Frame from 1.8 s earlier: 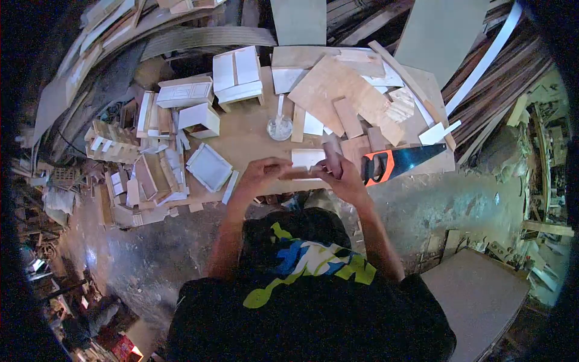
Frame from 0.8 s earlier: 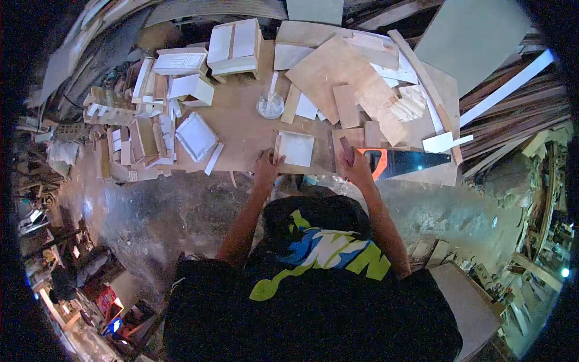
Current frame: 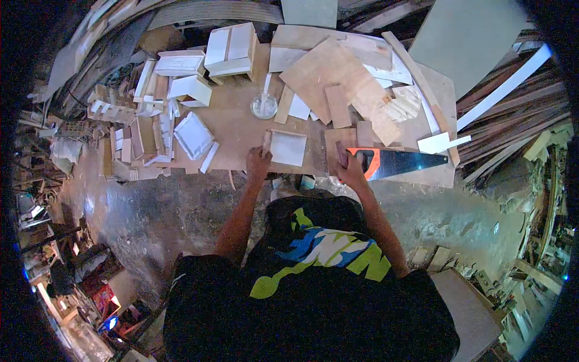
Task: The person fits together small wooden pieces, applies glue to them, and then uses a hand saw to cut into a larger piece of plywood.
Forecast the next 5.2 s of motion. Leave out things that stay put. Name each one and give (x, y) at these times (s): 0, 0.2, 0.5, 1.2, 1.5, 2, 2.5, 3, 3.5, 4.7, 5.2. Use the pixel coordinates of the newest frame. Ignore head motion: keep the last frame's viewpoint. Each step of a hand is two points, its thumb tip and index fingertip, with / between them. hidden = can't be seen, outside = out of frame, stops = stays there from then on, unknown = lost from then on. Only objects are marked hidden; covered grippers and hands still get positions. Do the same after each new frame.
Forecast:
small plywood strips: (266, 143) (251, 148) (247, 153) stops
dark red sanding block: (342, 153) (342, 145) (347, 128) stops
white panel with wooden side: (288, 148) (288, 148) (288, 148) (287, 148) (289, 150) (294, 141) (343, 140) (333, 113) (336, 159) (326, 122) (326, 118)
left hand: (269, 154)/(264, 149) (252, 160)/(247, 155) (245, 164)/(236, 157) (270, 160)/(268, 153) (270, 163)/(270, 159) (273, 163)/(275, 159) (308, 179)/(312, 164) (298, 155)/(302, 142) (291, 231)/(287, 197) (289, 134)/(300, 74) (292, 129)/(298, 72)
right hand: (336, 162)/(343, 151) (337, 157)/(343, 149) (348, 138)/(351, 123) (303, 154)/(303, 151) (306, 154)/(308, 151) (319, 145)/(320, 136) (355, 111)/(341, 104) (352, 78)/(336, 74) (371, 95)/(346, 80) (331, 95)/(316, 95) (331, 92)/(316, 92)

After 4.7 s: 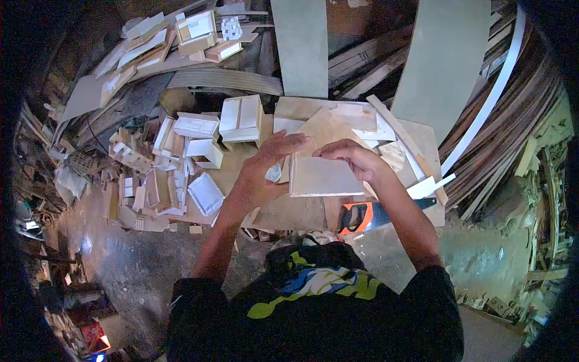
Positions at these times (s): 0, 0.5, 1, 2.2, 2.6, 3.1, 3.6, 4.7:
small plywood strips: (253, 215) (253, 215) (253, 215) (241, 210) (255, 208) (261, 206) stops
white panel with wooden side: (324, 176) (324, 173) (313, 168) (281, 207) (278, 211) stops
left hand: (300, 184)/(307, 143) (301, 181)/(306, 142) (286, 174)/(280, 123) (247, 217)/(242, 216) (254, 218)/(250, 214) (260, 217)/(256, 209) (261, 215)/(259, 206) (246, 207)/(248, 203)
right hand: (326, 157)/(316, 158) (326, 155)/(316, 156) (324, 150)/(314, 150) (295, 213)/(297, 204) (287, 221)/(292, 214) (290, 221)/(295, 214) (291, 212)/(293, 202) (290, 211)/(291, 202)

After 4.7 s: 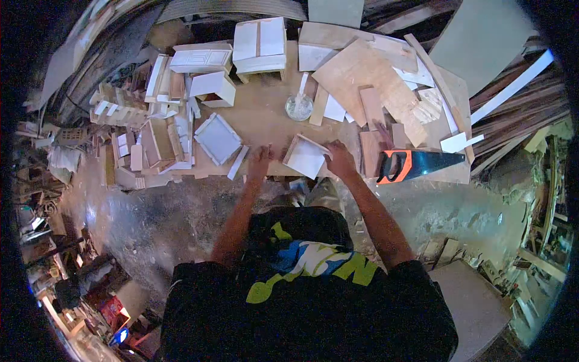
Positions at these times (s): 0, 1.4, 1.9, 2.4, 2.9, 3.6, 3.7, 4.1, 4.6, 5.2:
small plywood strips: (290, 149) (291, 150) (291, 150) (290, 150) (290, 150) (289, 148) (288, 154) (287, 152) (304, 158) (328, 147)
left hand: (271, 152)/(272, 146) (290, 167)/(287, 152) (288, 166)/(288, 154) (288, 167)/(288, 152) (288, 162)/(285, 153) (286, 160)/(281, 155) (285, 160)/(281, 157) (284, 158)/(283, 154) (305, 160)/(304, 156) (327, 153)/(324, 148)
right hand: (326, 156)/(326, 144) (307, 143)/(300, 135) (307, 143)/(301, 135) (310, 146)/(306, 132) (356, 169)/(357, 172) (361, 209)/(361, 209) (361, 211)/(362, 212) (361, 203)/(363, 202) (361, 215)/(364, 218) (376, 200)/(376, 202)

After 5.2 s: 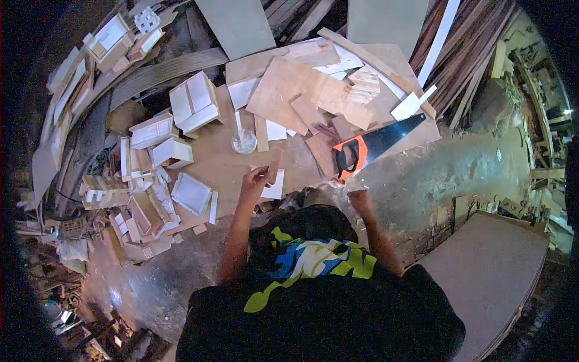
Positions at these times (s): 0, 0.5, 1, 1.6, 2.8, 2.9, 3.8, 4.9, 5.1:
small plywood strips: (274, 167) (282, 161) (282, 146) (280, 142) (274, 125) (275, 126) (280, 131) (315, 125) (307, 127)
left hand: (271, 173)/(270, 169) (279, 169)/(277, 165) (274, 150)/(275, 148) (275, 145)/(274, 142) (279, 135)/(277, 131) (279, 136)/(277, 132) (284, 141)/(281, 136) (313, 134)/(308, 127) (305, 136)/(302, 128)
right hand: (350, 195)/(351, 197) (359, 172)/(361, 173) (370, 178)/(371, 179) (378, 167)/(378, 168) (375, 199)/(379, 203) (376, 198)/(380, 202) (375, 200)/(377, 203) (377, 235)/(376, 236) (379, 223)/(377, 226)

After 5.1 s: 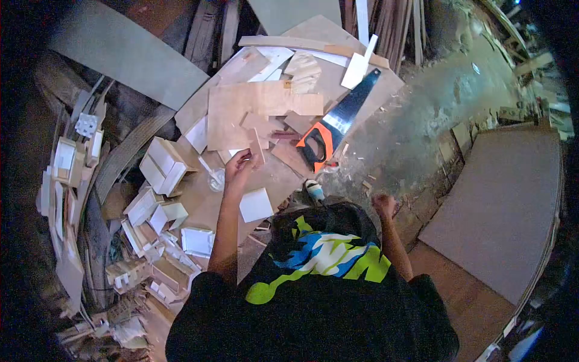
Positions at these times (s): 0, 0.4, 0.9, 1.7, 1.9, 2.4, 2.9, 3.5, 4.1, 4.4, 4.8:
small plywood strips: (256, 148) (242, 171) (232, 197) (228, 208) (230, 208) (264, 190) (313, 137) (339, 111) stops
orange-handled hand saw: (336, 122) (336, 122) (336, 122) (336, 122) (337, 120) (357, 126) (400, 196) (391, 224) (394, 207) stops
left hand: (256, 158)/(253, 151) (243, 181)/(241, 174) (232, 205)/(230, 199) (229, 216)/(228, 210) (231, 217)/(230, 211) (262, 200)/(260, 192) (318, 146)/(318, 147) (338, 120)/(332, 116) (339, 122)/(336, 110) stops
right hand: (376, 197)/(376, 199) (331, 161)/(334, 164) (306, 157)/(309, 159) (325, 163)/(321, 150) (302, 158)/(307, 143) (334, 157)/(340, 148) (392, 210)/(393, 210) (391, 228)/(391, 232) (396, 214)/(395, 216) stops

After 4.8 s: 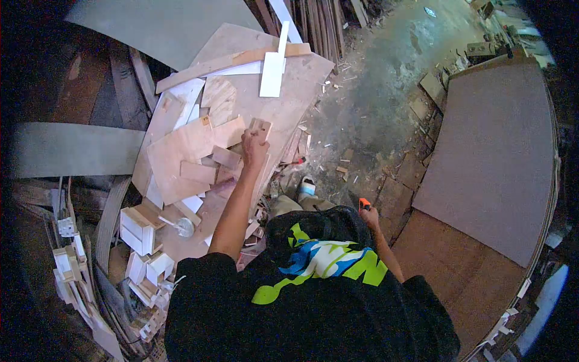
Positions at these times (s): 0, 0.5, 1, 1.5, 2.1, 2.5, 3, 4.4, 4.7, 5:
small plywood strips: (261, 131) (261, 131) (262, 131) (262, 130) (261, 128) (213, 143) (195, 164) (263, 157) (271, 158) (276, 160)
orange-handled hand saw: (362, 202) (362, 206) (362, 206) (359, 207) (358, 207) (355, 203) (355, 189) (311, 204) (301, 208) (298, 206)
L-shaped brown plywood piece: (260, 169) (260, 169) (260, 169) (260, 169) (257, 169) (236, 168) (240, 175) (265, 189) stops
left hand: (266, 143)/(258, 132) (265, 141)/(261, 129) (269, 136)/(263, 131) (272, 140)/(260, 129) (270, 138)/(257, 125) (234, 147)/(219, 133) (175, 154)/(207, 130) (260, 160)/(258, 155) (269, 161)/(267, 155) (276, 161)/(273, 159)
right hand: (362, 211)/(362, 211) (362, 211)/(363, 213) (359, 211)/(362, 214) (357, 212)/(361, 212) (357, 214)/(360, 214) (354, 211)/(356, 211) (349, 195)/(351, 200) (288, 209)/(297, 209) (283, 212)/(291, 213) (280, 215)/(288, 215)

